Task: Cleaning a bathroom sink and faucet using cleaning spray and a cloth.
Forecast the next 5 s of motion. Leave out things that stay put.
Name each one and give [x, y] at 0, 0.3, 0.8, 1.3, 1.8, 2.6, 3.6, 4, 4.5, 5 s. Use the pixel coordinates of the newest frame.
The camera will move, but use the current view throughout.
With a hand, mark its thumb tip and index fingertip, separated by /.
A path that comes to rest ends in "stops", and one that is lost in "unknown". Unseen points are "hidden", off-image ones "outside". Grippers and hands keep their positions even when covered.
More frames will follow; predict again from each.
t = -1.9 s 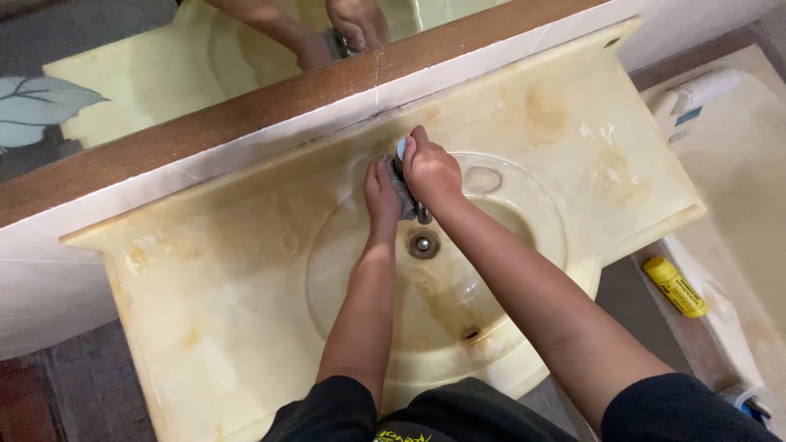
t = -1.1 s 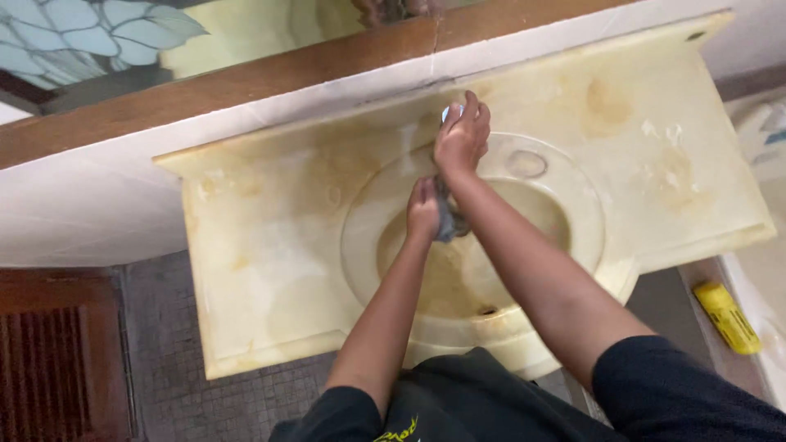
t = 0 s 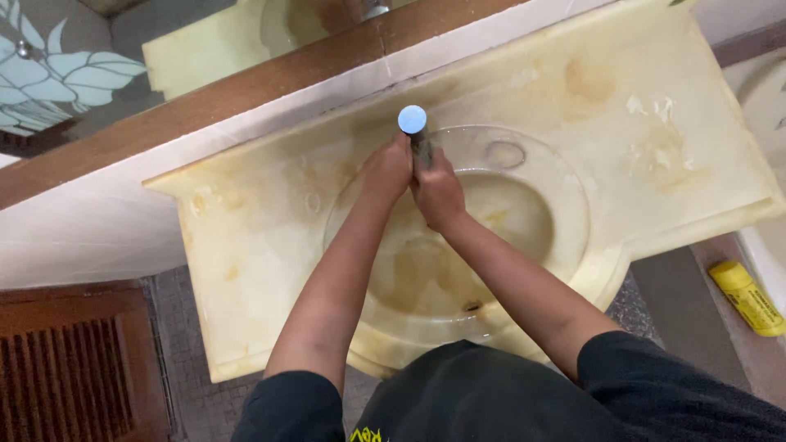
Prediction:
grey cleaning cloth: [422, 153] [419, 160] [422, 161] [427, 171] [430, 191] [428, 169] [433, 189] [435, 190] [440, 184] [480, 188]
chrome faucet lever handle: [411, 122] [411, 120] [410, 124] [409, 128] [410, 130] [411, 125] [409, 124] [412, 125] [422, 129] [427, 130]
right hand: [414, 176]/[415, 153] [411, 184]/[414, 175] [416, 165]/[421, 152] [427, 155]/[433, 159] [433, 171]/[436, 172] [422, 170]/[428, 158] [440, 157]/[441, 167] [441, 157]/[424, 157] [460, 170]/[443, 166] [486, 180]/[496, 179]

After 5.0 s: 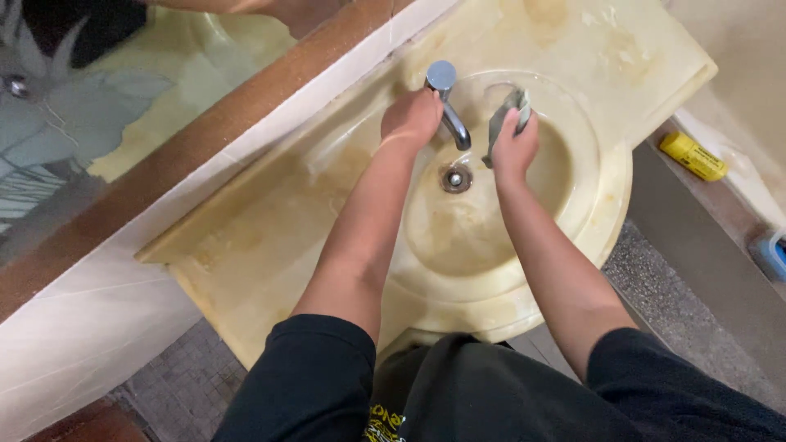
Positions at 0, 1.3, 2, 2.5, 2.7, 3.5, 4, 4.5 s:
grey cleaning cloth: [506, 120] [460, 119] [468, 190] [436, 176] [456, 167] [437, 142] [423, 111] [422, 105]
left hand: [437, 93]/[431, 105] [443, 94]/[435, 105] [445, 121]/[441, 131] [428, 161]/[440, 156] [434, 145]/[459, 144] [414, 129]/[420, 123] [443, 103]/[420, 105] [429, 99]/[402, 106]
right hand: [513, 109]/[517, 106] [445, 141]/[444, 126] [469, 170]/[468, 173] [446, 83]/[447, 100] [444, 81]/[442, 96] [454, 113]/[454, 97] [462, 101]/[459, 93] [462, 99]/[456, 89]

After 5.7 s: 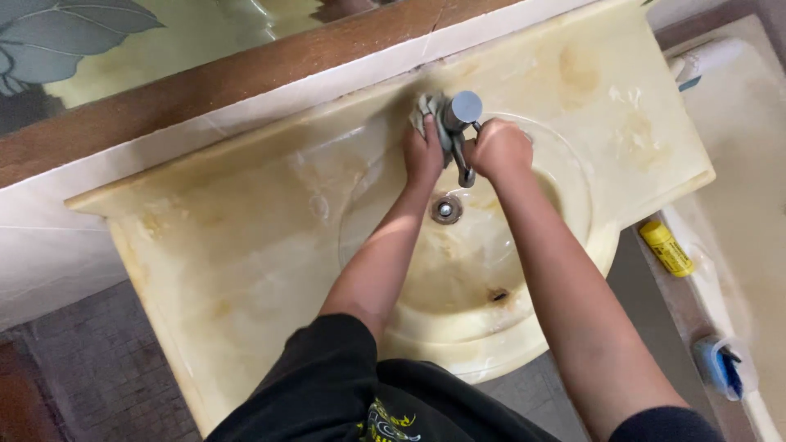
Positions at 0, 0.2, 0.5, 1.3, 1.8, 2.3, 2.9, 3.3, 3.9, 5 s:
grey cleaning cloth: [430, 119] [451, 93] [443, 107] [443, 127] [449, 103] [442, 114] [435, 137] [444, 135] [436, 147] [444, 149]
left hand: [432, 115]/[433, 117] [445, 100]/[447, 98] [444, 103]/[441, 128] [446, 99]/[448, 105] [443, 92]/[449, 104] [448, 127]/[436, 108] [447, 141]/[439, 134] [452, 133]/[445, 131] [444, 150]/[433, 137] [457, 164]/[446, 146]
right hand: [471, 149]/[485, 150] [466, 149]/[486, 149] [463, 149]/[482, 152] [462, 142]/[480, 145] [464, 141]/[480, 145] [466, 140]/[479, 144] [465, 140]/[484, 140] [474, 140]/[486, 143] [474, 141]/[486, 141] [487, 141]/[492, 141]

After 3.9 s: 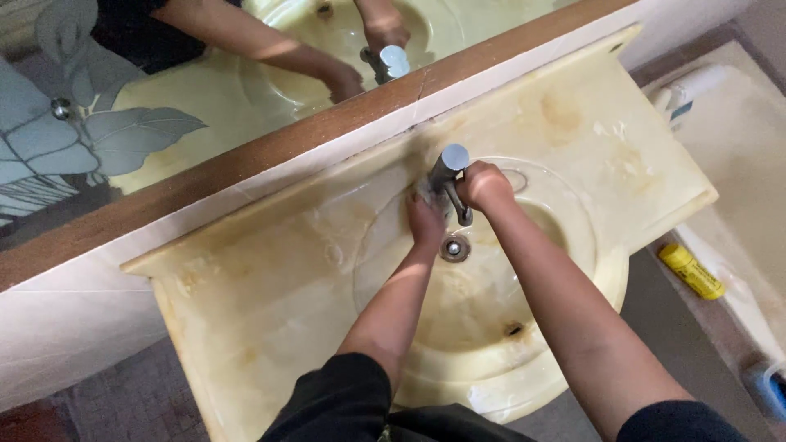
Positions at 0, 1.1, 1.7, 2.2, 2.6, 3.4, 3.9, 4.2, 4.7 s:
grey cleaning cloth: [426, 193] [433, 194] [463, 221] [480, 253] [465, 210] [478, 209] [468, 206] [467, 214] [471, 156]
chrome faucet lever handle: [457, 160] [457, 162] [459, 165] [475, 169] [487, 179] [480, 175] [481, 173] [470, 167] [459, 164]
left hand: [433, 195]/[423, 184] [447, 206]/[435, 191] [456, 249]/[461, 233] [471, 211]/[491, 228] [481, 179]/[473, 172] [474, 171]/[469, 165] [476, 169]/[473, 163] [465, 160]/[468, 154] [454, 159]/[454, 120]
right hand: [457, 185]/[469, 183] [469, 183]/[475, 183] [471, 182]/[479, 180] [495, 232]/[489, 216] [459, 216]/[474, 193] [478, 208]/[482, 193] [470, 204]/[471, 190] [477, 213]/[479, 198] [473, 165]/[474, 155]

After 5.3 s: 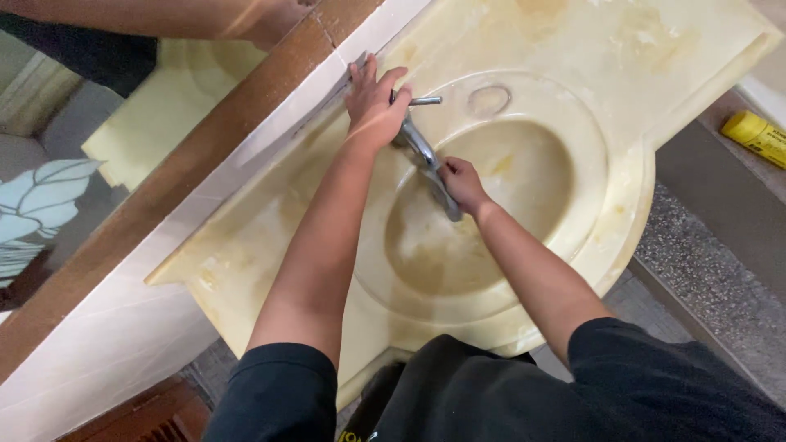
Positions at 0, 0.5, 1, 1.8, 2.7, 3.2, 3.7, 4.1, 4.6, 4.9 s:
grey cleaning cloth: [443, 193] [427, 178] [439, 197] [438, 220] [464, 241] [457, 245] [606, 158] [693, 7] [649, 41] outside
chrome faucet lever handle: [418, 101] [417, 97] [415, 95] [391, 110] [406, 107] stops
left hand: [409, 91]/[405, 69] [409, 88]/[359, 60] [417, 171]/[434, 168] [448, 150]/[439, 119] [440, 203]/[471, 211] [426, 236]/[435, 227] [541, 144]/[579, 138] [599, 90]/[610, 90] [609, 43]/[592, 25] [607, 41]/[582, 16]
right hand: [437, 166]/[432, 168] [453, 150]/[430, 146] [443, 162]/[429, 171] [436, 177]/[435, 194] [466, 244]/[460, 214] [550, 260]/[544, 216] [609, 155]/[603, 139] [692, 46]/[715, 2] [657, 59]/[654, 31] outside

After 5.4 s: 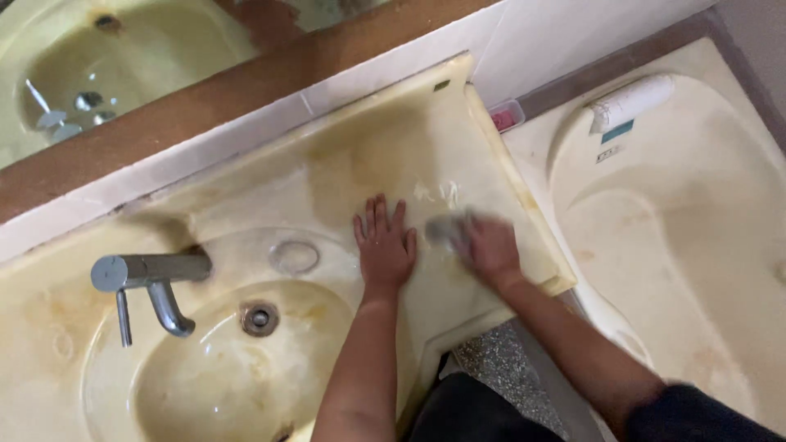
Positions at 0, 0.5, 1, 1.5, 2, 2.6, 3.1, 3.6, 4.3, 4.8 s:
grey cleaning cloth: [450, 230] [466, 260] [451, 199] [454, 107] [481, 156] [511, 222] [453, 200] [437, 115] [433, 123] [448, 214]
right hand: [452, 238]/[461, 217] [466, 266]/[474, 239] [452, 215]/[463, 201] [452, 113]/[466, 102] [482, 165]/[494, 152] [509, 234]/[522, 222] [458, 214]/[463, 195] [440, 124]/[449, 108] [437, 133]/[446, 117] [450, 220]/[458, 212]

